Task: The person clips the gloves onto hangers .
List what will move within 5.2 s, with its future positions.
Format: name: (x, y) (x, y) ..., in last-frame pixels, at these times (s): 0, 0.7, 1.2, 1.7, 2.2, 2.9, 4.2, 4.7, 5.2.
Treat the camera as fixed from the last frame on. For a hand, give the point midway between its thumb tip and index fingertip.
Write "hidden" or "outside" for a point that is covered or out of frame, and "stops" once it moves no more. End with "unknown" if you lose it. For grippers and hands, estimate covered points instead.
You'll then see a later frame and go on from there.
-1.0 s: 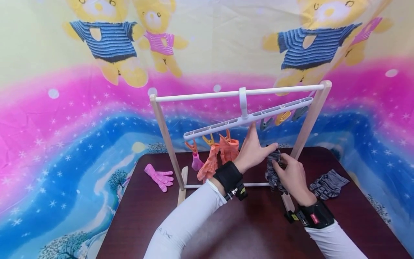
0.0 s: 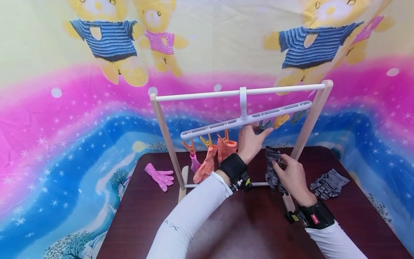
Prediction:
gray striped glove: (273, 170) (271, 170) (269, 171) (268, 172) (266, 171) (261, 170) (257, 171) (260, 166) (257, 163)
white clip hanger: (245, 120) (241, 122) (234, 122) stops
left hand: (269, 124) (265, 130) (260, 131) (258, 134) (258, 135) (256, 136) (260, 134) stops
right hand: (277, 163) (275, 163) (273, 165) (271, 163) (270, 165) (266, 164) (260, 157) (264, 156) (260, 155)

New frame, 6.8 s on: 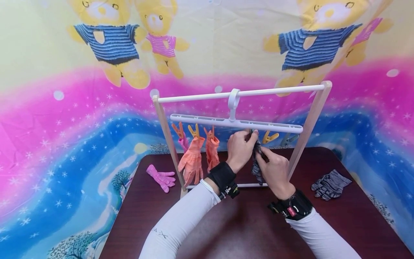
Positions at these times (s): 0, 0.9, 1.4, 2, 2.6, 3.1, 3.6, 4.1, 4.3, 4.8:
gray striped glove: (257, 161) (257, 160) (256, 160) (255, 157) (253, 156) (254, 154) stops
left hand: (256, 138) (262, 136) (261, 136) (261, 135) (261, 131) (255, 134) (250, 140) (249, 149) (248, 154) (248, 164)
right hand: (259, 150) (260, 151) (259, 151) (258, 152) (257, 155) (258, 152) (261, 153) (260, 159) (260, 161) (260, 168)

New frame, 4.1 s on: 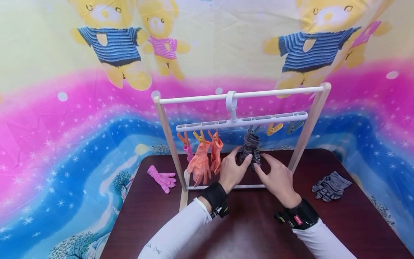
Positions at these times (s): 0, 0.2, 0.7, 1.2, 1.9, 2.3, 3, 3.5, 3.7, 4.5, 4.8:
left hand: (249, 150) (248, 155) (248, 166) (245, 174) (242, 188) (237, 190) (225, 191) (216, 190) (211, 190) (193, 185) (186, 183)
right hand: (261, 160) (260, 162) (261, 169) (261, 174) (260, 183) (258, 186) (254, 190) (241, 194) (236, 197) (226, 201) (222, 203)

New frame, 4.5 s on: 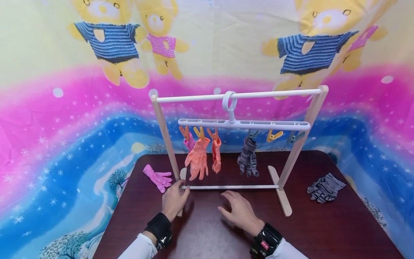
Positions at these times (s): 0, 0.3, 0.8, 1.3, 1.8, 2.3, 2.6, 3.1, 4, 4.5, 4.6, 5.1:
pink glove: (157, 178) (157, 178) (157, 178) (157, 178) (156, 176) (158, 178) (160, 180) (159, 184) (158, 186) stops
left hand: (190, 185) (183, 183) (171, 179) (163, 177) (165, 177) (167, 185) (163, 185) (159, 184) (156, 181) (154, 182) (154, 183) (152, 187)
right hand: (222, 202) (218, 203) (213, 205) (211, 205) (208, 206) (208, 206) (209, 206) (210, 205) (211, 202) (212, 200) (211, 200) (203, 205)

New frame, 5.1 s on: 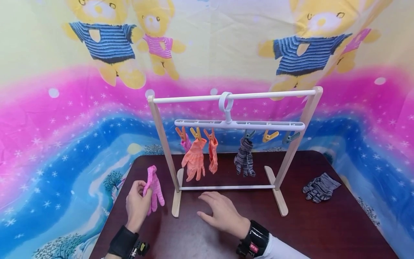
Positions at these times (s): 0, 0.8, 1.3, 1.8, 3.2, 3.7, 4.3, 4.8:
pink glove: (154, 189) (158, 192) (168, 192) (181, 194) (216, 192) (226, 190) (238, 186) (247, 186)
left hand: (149, 187) (152, 194) (162, 193) (176, 195) (211, 193) (221, 189) (234, 184) (243, 186)
right hand: (200, 206) (192, 216) (204, 213) (216, 208) (244, 198) (251, 192) (260, 182) (266, 173)

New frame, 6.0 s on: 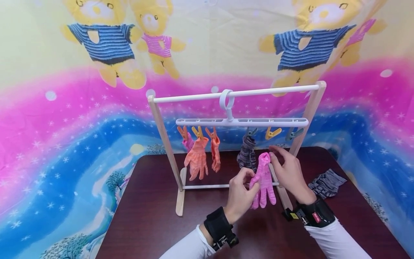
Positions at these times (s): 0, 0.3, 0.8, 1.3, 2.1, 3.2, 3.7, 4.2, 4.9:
pink glove: (263, 181) (264, 179) (264, 179) (264, 178) (265, 175) (260, 166) (260, 162) (261, 160) (262, 159)
left hand: (260, 180) (260, 179) (260, 179) (260, 178) (261, 177) (257, 167) (258, 164) (260, 161) (262, 158)
right hand: (274, 150) (276, 143) (273, 133) (271, 129) (270, 129) (264, 132) (265, 135) stops

